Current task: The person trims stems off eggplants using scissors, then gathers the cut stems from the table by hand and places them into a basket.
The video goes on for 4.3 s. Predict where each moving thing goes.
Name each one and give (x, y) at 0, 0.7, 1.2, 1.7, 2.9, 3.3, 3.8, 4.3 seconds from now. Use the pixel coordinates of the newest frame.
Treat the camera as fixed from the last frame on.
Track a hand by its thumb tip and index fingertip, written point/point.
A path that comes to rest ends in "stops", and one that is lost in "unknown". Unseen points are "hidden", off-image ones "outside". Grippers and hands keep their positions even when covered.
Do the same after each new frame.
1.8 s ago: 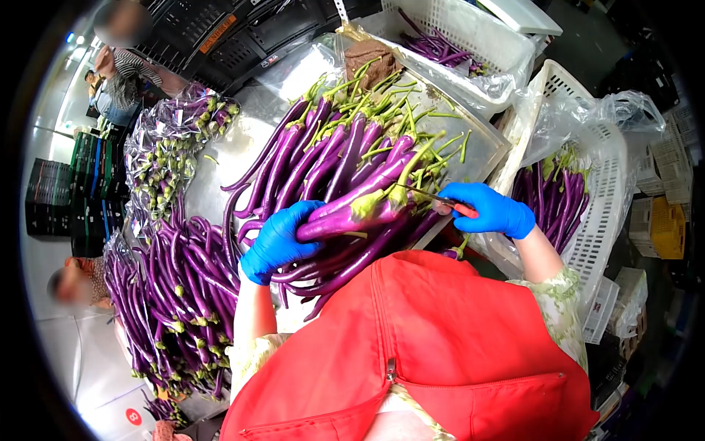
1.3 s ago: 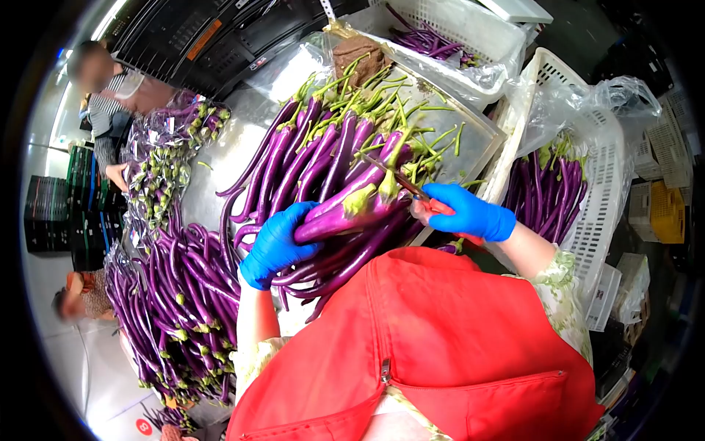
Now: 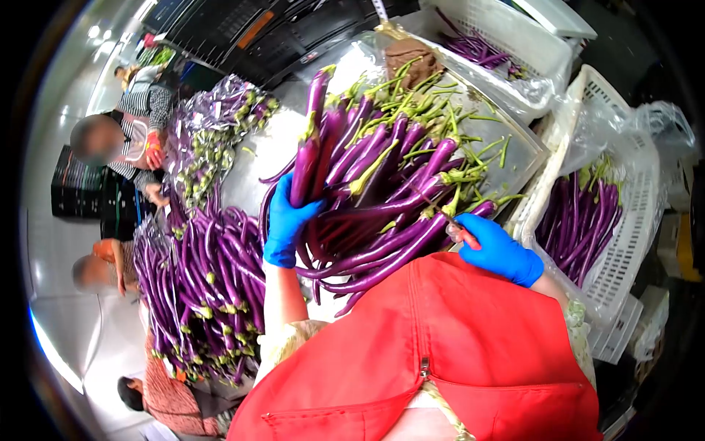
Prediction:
red-handled scissors: (454, 223) (411, 208) (427, 197) (426, 208) (452, 187) (456, 184) stops
bunch of purple eggplants: (308, 171) (321, 170) (295, 174) (132, 261) hidden hidden hidden hidden
left hand: (323, 202)/(307, 175) (333, 203)/(314, 176) (303, 201)/(286, 173) (120, 279)/(121, 259) (224, 169)/(229, 158) (314, 139)/(316, 139) (323, 164)/(328, 154) (324, 171)/(321, 145)
right hand: (461, 246)/(455, 233) (419, 227)/(414, 215) (424, 214)/(422, 205) (426, 228)/(419, 213) (444, 208)/(443, 196) (449, 205)/(448, 193) stops

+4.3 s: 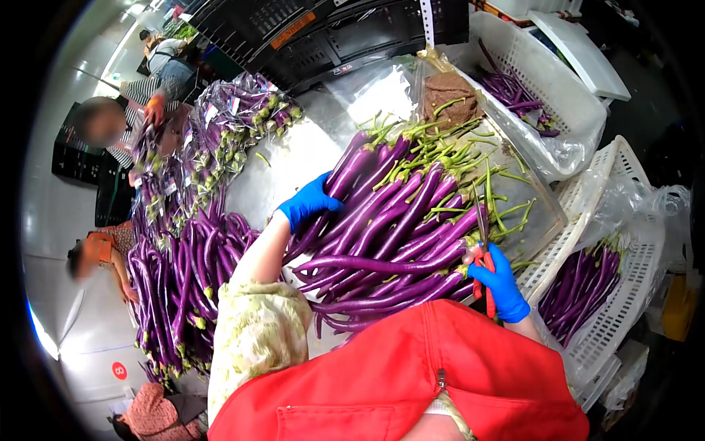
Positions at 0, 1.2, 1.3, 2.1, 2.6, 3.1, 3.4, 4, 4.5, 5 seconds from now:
red-handled scissors: (485, 250) (470, 275) (470, 274) (470, 250) (495, 242) (501, 229) (499, 228) (475, 248) (462, 236) (371, 270)
bunch of purple eggplants: (344, 182) (377, 233) (382, 239) (378, 226) (379, 225) (390, 240) (391, 240) (290, 201) (208, 193) (229, 244)
left hand: (345, 207)/(344, 176) (367, 296)/(375, 241) (369, 297)/(382, 243) (368, 288)/(366, 235) (367, 287)/(362, 232) (370, 297)/(380, 245) (369, 297)/(379, 244) (302, 281)/(305, 219) (207, 290)/(204, 219) (240, 297)/(211, 256)
right hand: (473, 269)/(473, 257) (464, 302)/(461, 274) (463, 298)/(461, 273) (456, 277)/(459, 252) (477, 265)/(482, 243) (495, 253)/(501, 229) (494, 252)/(500, 231) (474, 269)/(474, 240) (455, 253)/(454, 217) (383, 286)/(361, 264)

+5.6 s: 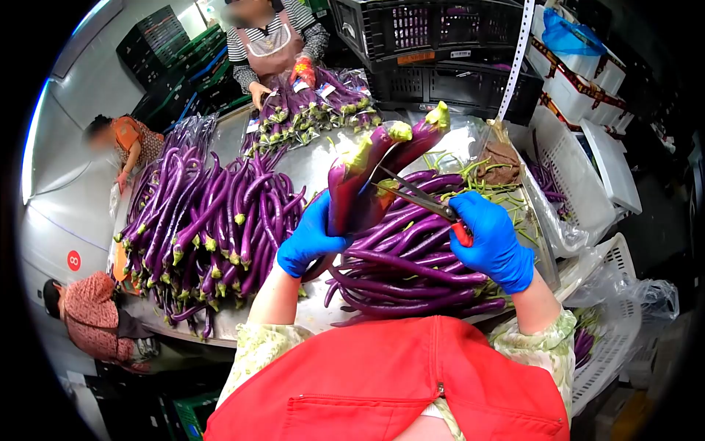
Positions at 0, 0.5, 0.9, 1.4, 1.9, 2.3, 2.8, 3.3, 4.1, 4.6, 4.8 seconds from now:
red-handled scissors: (449, 215) (462, 215) (488, 231) (475, 243) (508, 259) (533, 273) (527, 281) (519, 274) (516, 259) (522, 250) (516, 252)
bunch of purple eggplants: (355, 196) (348, 191) (225, 153) (145, 214) hidden hidden hidden hidden hidden hidden hidden
bunch of purple eggplants: hidden hidden hidden hidden (393, 196) (393, 196) (410, 202) (409, 204) (411, 197) (425, 225) (427, 222)
left hand: (352, 243)/(355, 185) (348, 235)/(346, 181) (247, 185)/(233, 146) (137, 180)/(140, 183) (146, 205)/(150, 187) (383, 183)/(377, 166) (413, 218)/(419, 212) (407, 222)/(416, 203) (399, 249)/(407, 210) (402, 269)/(417, 229) (403, 266)/(415, 226)
right hand: (457, 228)/(450, 203) (463, 227)/(459, 210) (478, 243)/(481, 218) (469, 258)/(469, 238) (492, 271)/(501, 250) (518, 279)/(524, 268) (512, 288)/(518, 280) (505, 281)/(511, 271) (503, 275)/(506, 259) (509, 264)/(511, 246) (505, 265)/(507, 252)

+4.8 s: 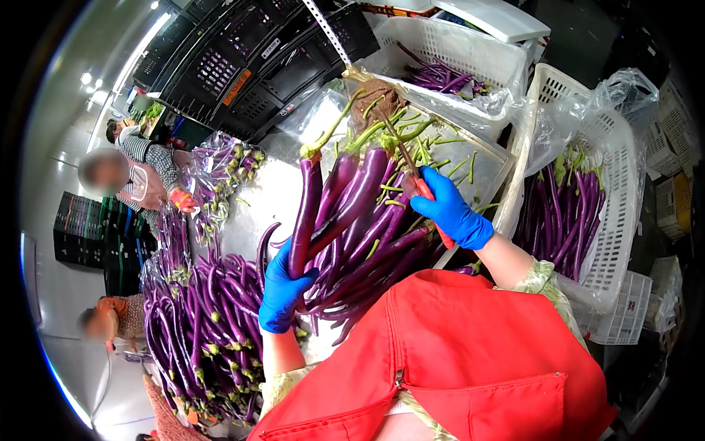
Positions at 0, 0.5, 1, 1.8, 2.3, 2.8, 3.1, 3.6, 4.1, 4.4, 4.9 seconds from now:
red-handled scissors: (416, 178) (430, 203) (429, 203) (439, 198) (403, 209) (395, 194) (420, 203) (413, 205) (423, 210) (445, 196) (454, 199)
bunch of purple eggplants: (325, 216) (326, 231) (357, 250) (346, 242) (333, 236) (342, 240) (257, 230) (164, 340) hidden hidden hidden
bunch of purple eggplants: hidden hidden hidden hidden hidden hidden hidden hidden hidden (305, 231) (329, 222)
left hand: (318, 273)/(304, 234) (312, 279)/(301, 244) (328, 286)/(327, 255) (318, 279)/(315, 248) (316, 268)/(309, 240) (322, 268)/(319, 242) (254, 276)/(230, 246) (153, 339)/(152, 326) (175, 303)/(175, 289) (270, 236)/(260, 215) (333, 228)/(339, 218)
right hand: (413, 199)/(408, 184) (438, 226)/(425, 205) (431, 232)/(416, 207) (438, 218)/(432, 204) (405, 238)/(399, 225) (395, 216)/(388, 204) (417, 197)/(414, 185) (414, 210)/(408, 197) (423, 217)/(417, 204) (440, 215)/(435, 201) (446, 218)/(444, 207)

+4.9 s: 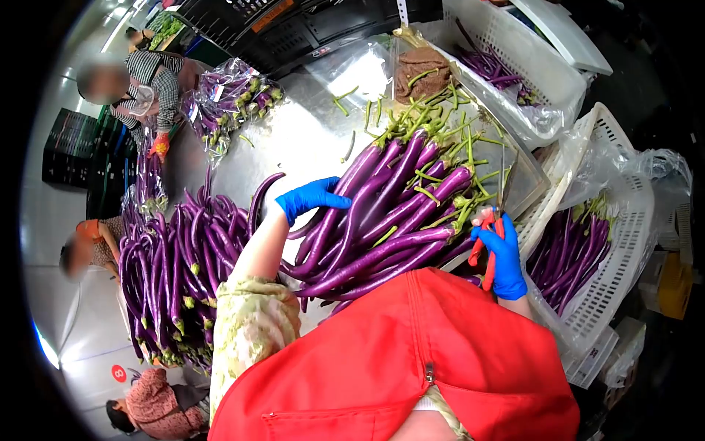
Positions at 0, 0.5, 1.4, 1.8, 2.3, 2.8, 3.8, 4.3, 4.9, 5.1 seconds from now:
red-handled scissors: (495, 214) (481, 210) (469, 218) (493, 213) (495, 205) (486, 230) (476, 188) (475, 184) (465, 211) (457, 197)
bunch of purple eggplants: (347, 193) (361, 193) (335, 191) (356, 209) (368, 214) (370, 217) (349, 228) (359, 230) (329, 233) (346, 231)
left hand: (352, 202)/(357, 190) (373, 218)/(356, 170) (341, 223)/(329, 175) (352, 246)/(343, 189) (358, 250)/(351, 192) (358, 252)/(357, 198) (347, 268)/(338, 210) (352, 268)/(346, 214) (338, 272)/(327, 216) (345, 280)/(337, 221)
right hand: (481, 232)/(482, 218) (467, 228)/(470, 217) (466, 244)/(465, 218) (492, 236)/(492, 208) (499, 226)/(496, 208) (489, 243)/(492, 237) (473, 214)/(474, 187) (472, 201)/(476, 184) (462, 239)/(454, 223) (453, 224)/(444, 210)

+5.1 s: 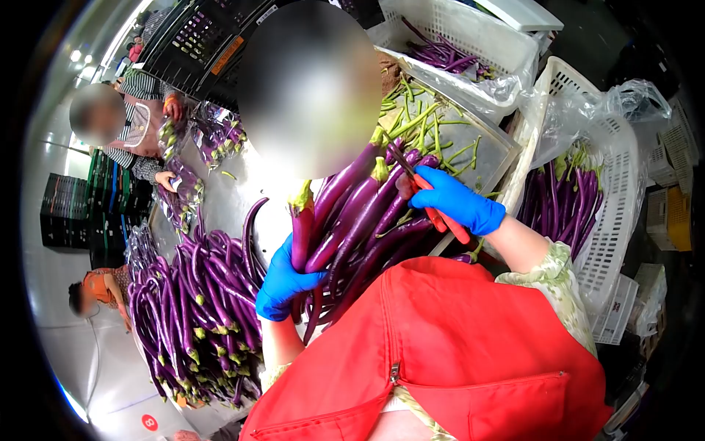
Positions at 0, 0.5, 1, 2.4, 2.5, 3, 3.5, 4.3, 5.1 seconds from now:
red-handled scissors: (415, 178) (429, 179) (382, 195) (408, 186) (418, 187) (443, 173) (468, 185) (462, 189) (460, 188)
bunch of purple eggplants: (319, 232) (311, 227) (331, 231) (146, 337) (145, 330) hidden hidden hidden hidden
bunch of purple eggplants: hidden hidden hidden hidden hidden (304, 221) (334, 187) (357, 171) (367, 185)
left hand: (326, 276)/(312, 226) (321, 262)/(304, 215) (333, 262)/(318, 213) (138, 311)/(145, 311) (151, 309)/(149, 306) (183, 246)/(188, 229) (339, 180)/(338, 185) (366, 185)/(365, 163) (370, 213)/(370, 185)
right hand: (417, 203)/(407, 193) (429, 207)/(419, 194) (394, 224)/(381, 213) (408, 196)/(402, 176) (419, 195)/(413, 176) (440, 195)/(432, 177) (459, 202)/(458, 188) (452, 207)/(451, 196) (449, 203)/(449, 192)

